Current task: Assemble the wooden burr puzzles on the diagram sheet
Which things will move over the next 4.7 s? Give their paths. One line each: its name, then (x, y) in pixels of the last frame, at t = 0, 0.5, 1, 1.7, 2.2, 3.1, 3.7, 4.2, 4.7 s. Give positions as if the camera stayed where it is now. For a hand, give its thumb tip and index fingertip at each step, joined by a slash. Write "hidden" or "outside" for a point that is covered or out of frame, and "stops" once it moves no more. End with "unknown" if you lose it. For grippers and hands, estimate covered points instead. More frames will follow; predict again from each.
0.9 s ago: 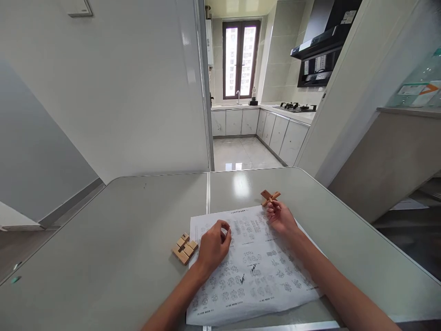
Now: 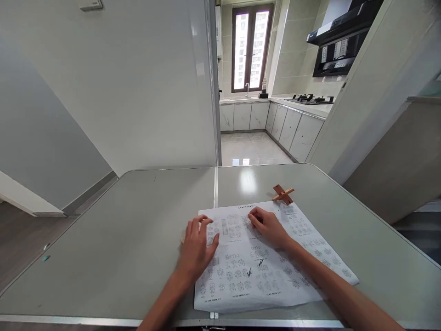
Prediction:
light notched wooden piece: (190, 245) (190, 245) (221, 237) (234, 233) (223, 216) (220, 228) (230, 225) (226, 218) (233, 219)
light notched wooden piece: (194, 238) (195, 239) (225, 235) (239, 232) (239, 232) (239, 232) (239, 232) (239, 232) hidden
light notched wooden piece: (198, 233) (198, 233) (228, 234) (246, 230) (249, 222) (254, 219) (248, 214) (244, 210) (237, 222)
left hand: (214, 233)/(213, 223) (204, 240)/(195, 226) (229, 242)/(225, 222) (242, 249)/(237, 223) (223, 215)/(225, 212) (224, 212)/(231, 221) (234, 225)/(240, 230) (232, 222)/(238, 222) (239, 231)/(239, 217)
right hand: (250, 215)/(252, 222) (249, 217)/(251, 224) (248, 217)/(250, 223) (247, 222)/(247, 218) (247, 235)/(246, 215) (246, 224)/(249, 215) (252, 213)/(259, 223) (249, 215)/(244, 212) (243, 226)/(244, 224)

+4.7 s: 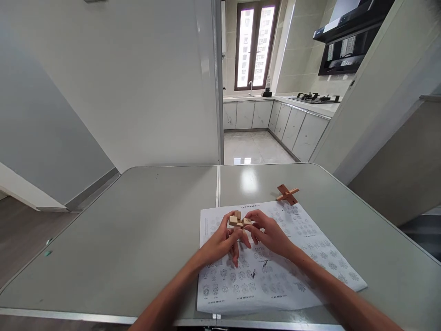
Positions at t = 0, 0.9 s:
left hand: (243, 230)/(242, 216) (247, 233)/(247, 226)
right hand: (246, 225)/(248, 223) (250, 220)/(241, 217)

